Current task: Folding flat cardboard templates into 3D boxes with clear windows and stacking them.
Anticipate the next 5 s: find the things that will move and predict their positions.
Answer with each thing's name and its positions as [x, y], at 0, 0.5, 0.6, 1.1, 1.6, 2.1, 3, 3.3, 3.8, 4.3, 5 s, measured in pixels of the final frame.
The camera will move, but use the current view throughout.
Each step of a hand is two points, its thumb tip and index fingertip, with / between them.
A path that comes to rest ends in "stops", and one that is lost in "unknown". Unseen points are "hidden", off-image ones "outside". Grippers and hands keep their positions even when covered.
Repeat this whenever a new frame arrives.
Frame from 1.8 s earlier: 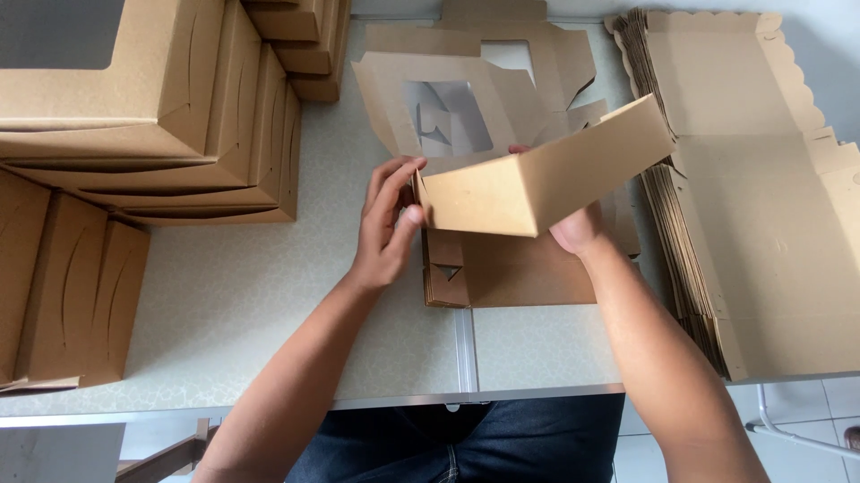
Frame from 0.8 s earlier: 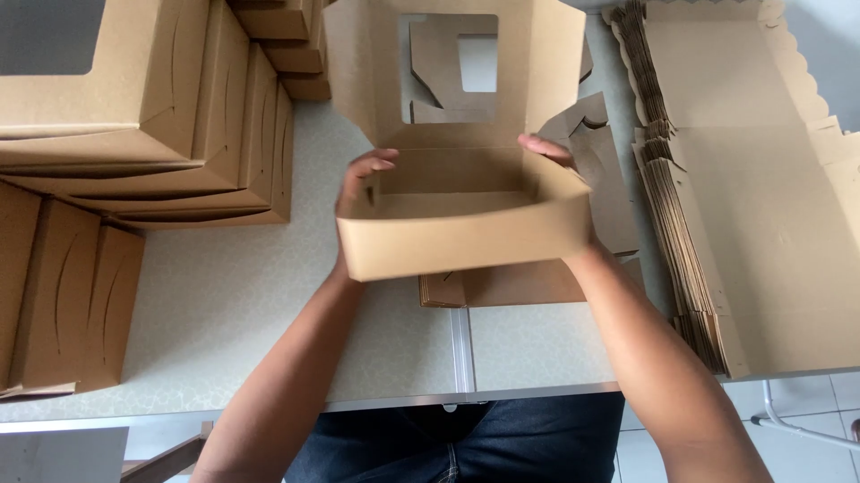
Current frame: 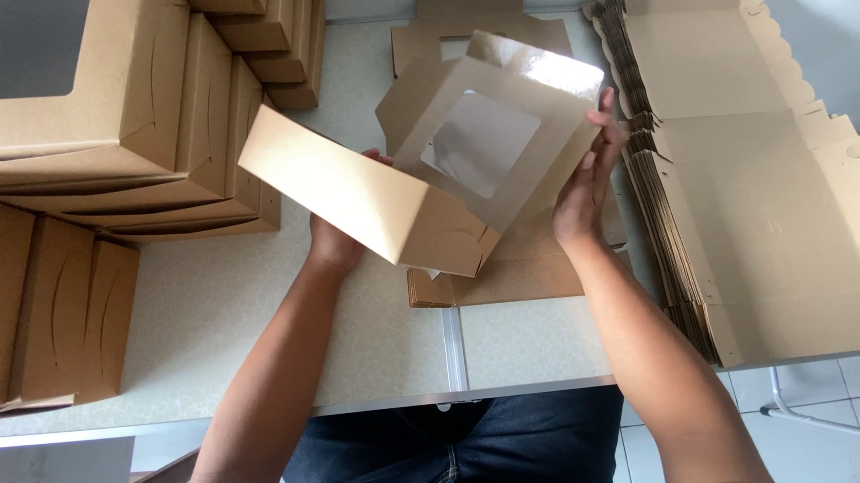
brown cardboard box with clear window: [427, 174] [440, 165] [440, 166] [442, 156] [452, 146] [482, 133] [466, 192] [465, 193] [468, 196] [464, 203] [466, 208]
left hand: [373, 204]/[371, 172] [366, 215]/[369, 185] [366, 215]/[369, 184] [369, 217]/[373, 190] [372, 213]/[380, 178] [382, 226]/[363, 166] [363, 211]/[350, 155] [361, 200]/[350, 159] [387, 272]/[375, 180] [391, 300]/[356, 200] [402, 290]/[338, 162]
right hand: [597, 153]/[591, 112] [547, 205]/[561, 160] [541, 211]/[556, 167] [513, 233]/[529, 195] [468, 261]/[547, 164] [601, 167]/[577, 123] [592, 174]/[559, 146] [587, 173]/[551, 155] [573, 195]/[549, 164] [573, 209]/[555, 145] [557, 239]/[562, 143]

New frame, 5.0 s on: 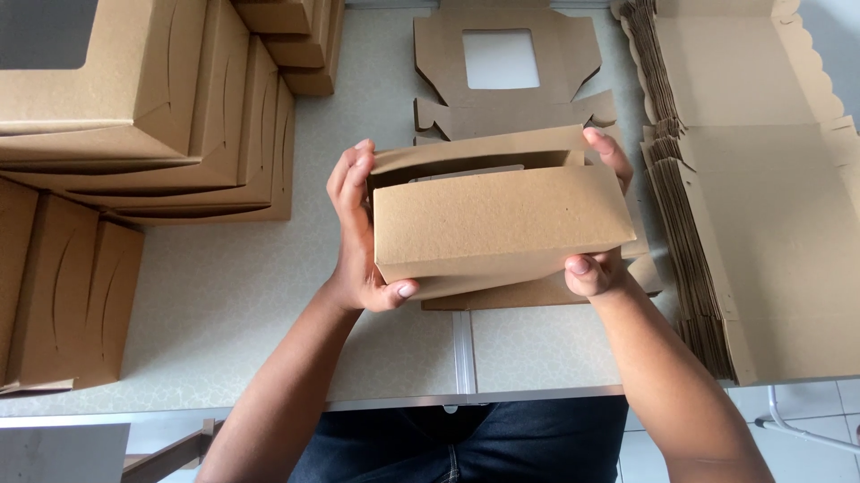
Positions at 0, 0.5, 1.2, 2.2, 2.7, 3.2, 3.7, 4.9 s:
brown cardboard box with clear window: [497, 212] [504, 213] [504, 213] [488, 196] [486, 183] [476, 165] [469, 156] [442, 161]
left hand: [424, 292]/[365, 156] [415, 273]/[386, 158] [413, 262]/[376, 155] [390, 251]/[378, 157] [398, 224]/[374, 167] [419, 204]/[389, 157] [401, 195]/[407, 183] [306, 191]/[342, 154]
right hand: [591, 249]/[603, 149] [571, 270]/[606, 148] [559, 255]/[619, 167] [551, 232]/[621, 168] [546, 223]/[608, 167] [525, 203]/[562, 179] [529, 213]/[534, 190] [486, 247]/[509, 196]

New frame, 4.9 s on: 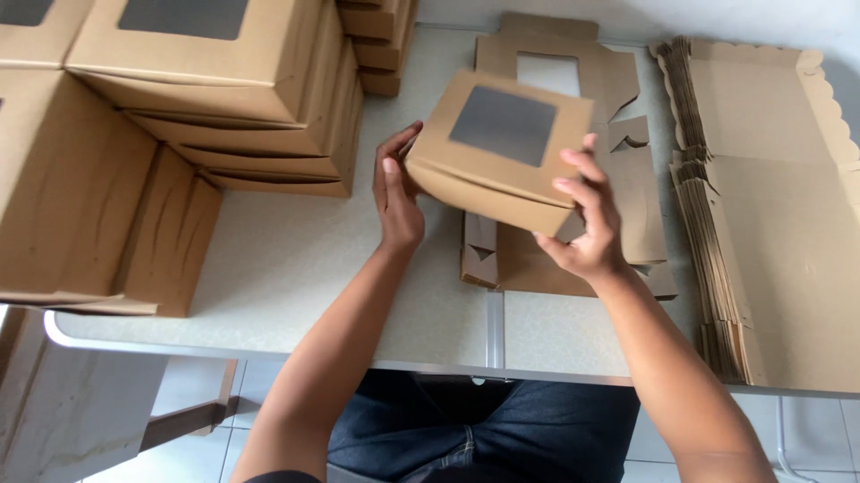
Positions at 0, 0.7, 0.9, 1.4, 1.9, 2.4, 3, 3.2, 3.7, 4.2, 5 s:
brown cardboard box with clear window: [500, 148] [298, 276] [273, 255] [254, 255] stops
brown cardboard box template with clear window: [558, 181] [558, 181] [558, 181] [558, 181] [558, 181] [558, 181] [558, 181] [558, 181] [552, 176] [556, 154] [554, 112]
left hand: [380, 162]/[413, 135] [482, 186]/[484, 172] [482, 189]/[483, 173] [483, 189]/[483, 175] [482, 189]/[483, 176] [480, 196]/[464, 169] [479, 192]/[467, 160] [479, 195]/[469, 161] [484, 198]/[478, 161] [476, 193]/[470, 156] [445, 166]/[447, 128]
right hand: [529, 227]/[557, 180] [359, 345]/[340, 300] [334, 325]/[293, 279] [315, 339]/[291, 304] [299, 318]/[287, 280] [501, 187]/[502, 152] [613, 189]/[659, 170] [609, 188]/[657, 166] [629, 184]/[644, 174] [663, 165]/[662, 167] [668, 150]/[658, 138]

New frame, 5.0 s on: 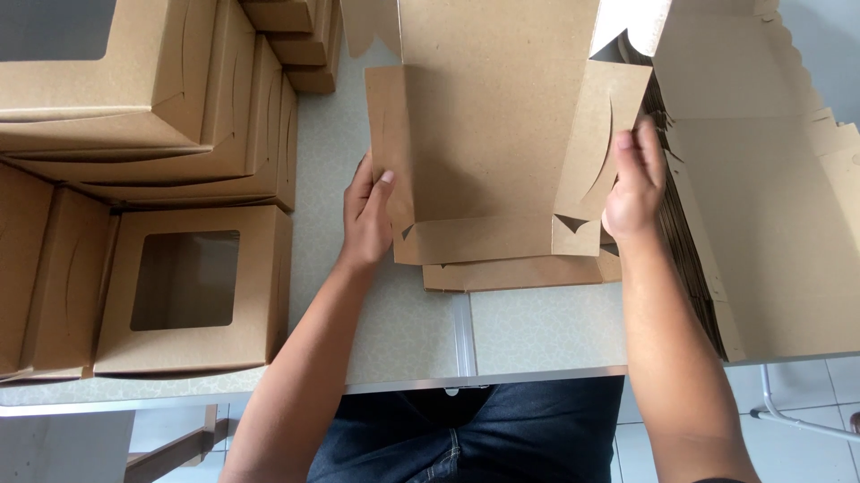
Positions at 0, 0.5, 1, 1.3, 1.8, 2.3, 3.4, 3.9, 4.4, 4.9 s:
brown cardboard box template with clear window: [494, 101] [496, 122] [498, 124] [446, 113] [440, 106] [484, 100] [457, 116] stops
left hand: [388, 171]/[384, 128] [436, 194]/[403, 134] [446, 199]/[410, 127] [391, 165]/[348, 119] [361, 158]/[350, 126] [456, 246]/[398, 128] [426, 210]/[408, 160] [431, 206]/[408, 168] [429, 208]/[406, 163] [434, 217]/[417, 161]
right hand: [624, 128]/[612, 115] [585, 154]/[565, 109] [530, 180]/[589, 105] [551, 187]/[543, 131] [520, 230]/[530, 145] [607, 188]/[602, 129] [579, 162]/[551, 158] [550, 150]/[532, 159] [563, 144]/[525, 155] [559, 137]/[531, 160]

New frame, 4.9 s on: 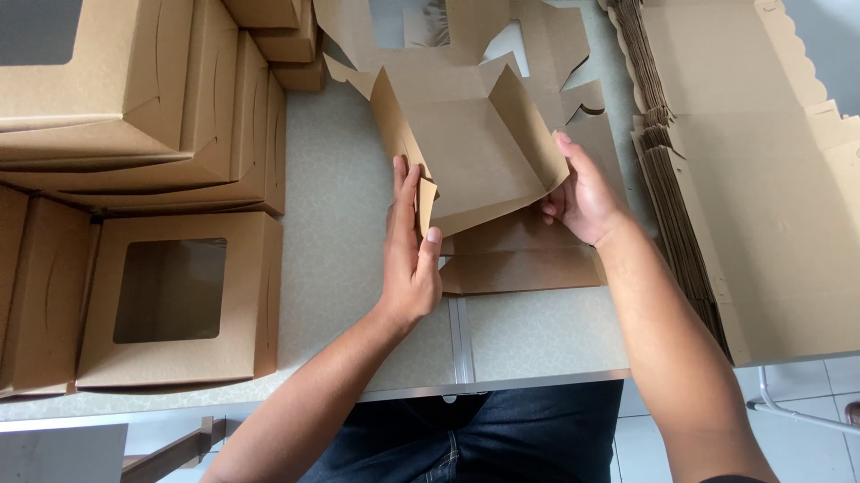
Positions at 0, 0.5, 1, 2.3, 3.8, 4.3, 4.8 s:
brown cardboard box template with clear window: [450, 121] [450, 119] [461, 103] [480, 114] [467, 159] [569, 136] [522, 138]
left hand: [430, 224]/[411, 165] [431, 219]/[410, 166] [390, 213]/[383, 173] [358, 148]/[373, 163] [365, 162]/[380, 179] [353, 160]/[375, 133] [394, 180]/[402, 160]
right hand: [557, 136]/[528, 158] [552, 139]/[533, 140] [562, 171]/[554, 133] [619, 192]/[672, 118] [531, 200]/[578, 144] [590, 166]/[589, 159] [566, 165]/[566, 153]

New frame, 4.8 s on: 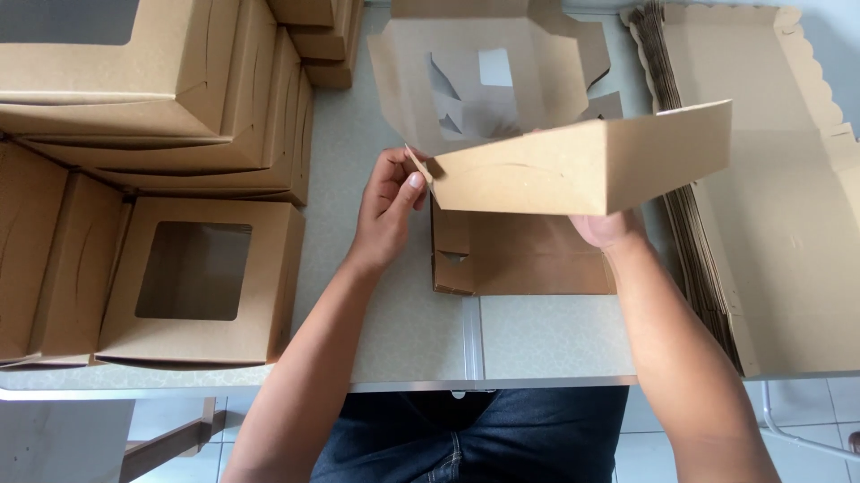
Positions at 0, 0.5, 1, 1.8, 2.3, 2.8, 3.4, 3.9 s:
brown cardboard box template with clear window: [544, 141] [535, 150] [532, 148] [466, 130] [490, 191] [517, 201] [509, 210] [508, 216]
left hand: [417, 175]/[426, 156] [429, 182]/[433, 147] [481, 238]/[455, 171] [429, 220]/[413, 172] [403, 185]/[433, 163] [442, 196]/[455, 166] [390, 161]/[395, 124] [438, 187]/[421, 138]
right hand: [585, 169]/[585, 157] [568, 174]/[567, 157] [561, 179]/[560, 156] [561, 189]/[607, 126] [638, 173]/[663, 109] [607, 150]/[682, 101] [567, 171]/[647, 113] [552, 198]/[629, 117]

